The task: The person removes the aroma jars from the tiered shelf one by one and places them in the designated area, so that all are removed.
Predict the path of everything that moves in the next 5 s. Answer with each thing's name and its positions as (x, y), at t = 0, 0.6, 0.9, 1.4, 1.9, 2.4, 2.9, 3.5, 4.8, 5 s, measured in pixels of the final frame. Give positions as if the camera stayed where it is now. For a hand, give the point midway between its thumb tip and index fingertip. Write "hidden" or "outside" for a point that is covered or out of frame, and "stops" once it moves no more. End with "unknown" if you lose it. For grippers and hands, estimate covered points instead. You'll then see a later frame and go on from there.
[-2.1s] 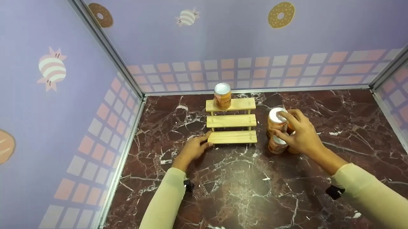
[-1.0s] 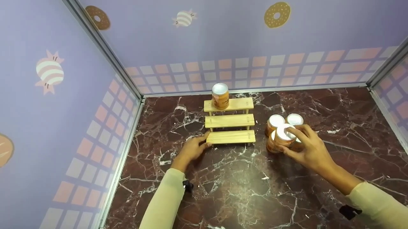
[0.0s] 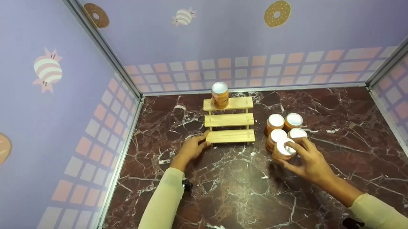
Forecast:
orange aroma jar with silver lid: (284, 151) (280, 156) (279, 158) (279, 157) (279, 157) (279, 157) (279, 157) (273, 159) stops
right hand: (282, 150) (276, 156) (276, 158) (276, 157) (276, 157) (276, 157) (277, 157) (278, 153) (255, 123) (252, 120)

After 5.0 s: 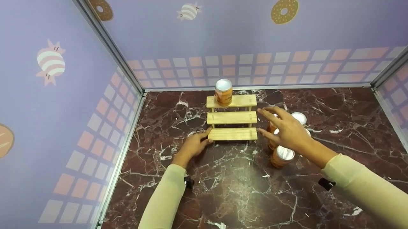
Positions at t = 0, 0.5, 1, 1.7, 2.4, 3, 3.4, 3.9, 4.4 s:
right hand: (256, 118) (245, 109) (235, 101) (228, 96) (221, 91) (219, 89) (218, 89) (218, 91) (225, 90)

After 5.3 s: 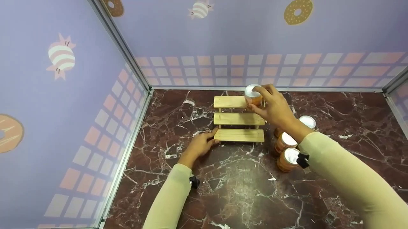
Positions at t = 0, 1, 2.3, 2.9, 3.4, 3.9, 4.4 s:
orange aroma jar with silver lid: (254, 97) (274, 105) (299, 116) (312, 124) (321, 134) (323, 147) (315, 155)
right hand: (249, 95) (270, 102) (296, 114) (309, 123) (317, 135) (321, 147) (312, 154)

